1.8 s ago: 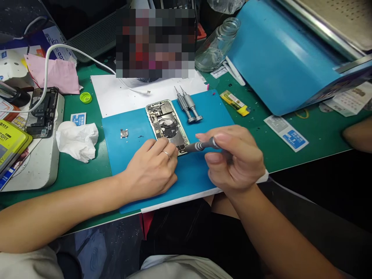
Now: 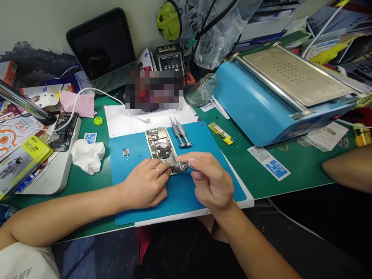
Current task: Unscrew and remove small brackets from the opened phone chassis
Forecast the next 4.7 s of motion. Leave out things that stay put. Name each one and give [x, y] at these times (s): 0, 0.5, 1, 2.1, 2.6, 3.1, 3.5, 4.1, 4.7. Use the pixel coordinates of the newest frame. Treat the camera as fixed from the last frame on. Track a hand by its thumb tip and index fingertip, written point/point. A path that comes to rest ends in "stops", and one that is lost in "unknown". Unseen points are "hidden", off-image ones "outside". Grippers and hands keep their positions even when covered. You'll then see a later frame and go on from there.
grey precision screwdriver with striped grip: [183, 167] [182, 166] [205, 158] [206, 157] [206, 156] [205, 155] [205, 153] [203, 154] [198, 156]
right hand: [191, 173]/[188, 162] [182, 173]/[190, 159] [193, 164]/[224, 146] [193, 162]/[222, 145] unknown

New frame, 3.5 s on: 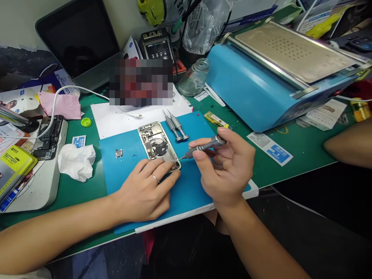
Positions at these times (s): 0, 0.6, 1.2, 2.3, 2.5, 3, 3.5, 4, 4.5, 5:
grey precision screwdriver with striped grip: [203, 147] [200, 148] [195, 151] [191, 152] stops
right hand: [192, 154]/[218, 130] [194, 156]/[212, 134] [190, 158]/[203, 138] [185, 161]/[198, 141] [184, 161]/[195, 143] [187, 161]/[197, 142] [187, 161]/[200, 141] stops

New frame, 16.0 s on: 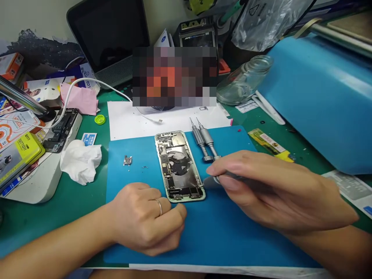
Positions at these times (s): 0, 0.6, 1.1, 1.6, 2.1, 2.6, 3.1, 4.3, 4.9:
grey precision screwdriver with striped grip: [217, 179] [219, 172] [224, 182] [218, 191] [235, 159] [241, 158] [244, 153] hidden hidden
tiny thin metal bracket: [144, 167] [144, 167] [144, 167] [144, 167] [144, 167] hidden hidden [173, 182] [173, 182]
left hand: [180, 219]/[180, 212] [182, 226]/[190, 210] [181, 224]/[186, 208] [154, 199]/[163, 205] [143, 170]/[141, 167] [145, 166]/[141, 168] [150, 170]/[148, 174] [173, 190]/[168, 192] [173, 188]/[168, 191]
right hand: [220, 180]/[224, 166] [205, 176]/[217, 150] [213, 180]/[213, 179] [207, 187]/[218, 182] [211, 161]/[260, 137] [210, 164]/[280, 136] [212, 160]/[286, 122] [180, 191]/[182, 191] [179, 192]/[185, 194]

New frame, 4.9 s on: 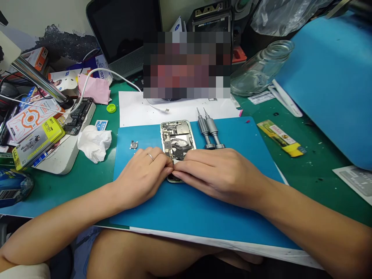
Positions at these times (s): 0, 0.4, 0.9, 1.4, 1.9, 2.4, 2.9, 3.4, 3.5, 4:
left hand: [172, 167]/[168, 171] [171, 167]/[168, 171] [170, 168]/[168, 171] [165, 167]/[165, 167] [168, 166]/[165, 167] [169, 166]/[165, 166] [169, 166]/[165, 165] [167, 165]/[166, 165] [167, 165]/[165, 165] [167, 161]/[165, 165]

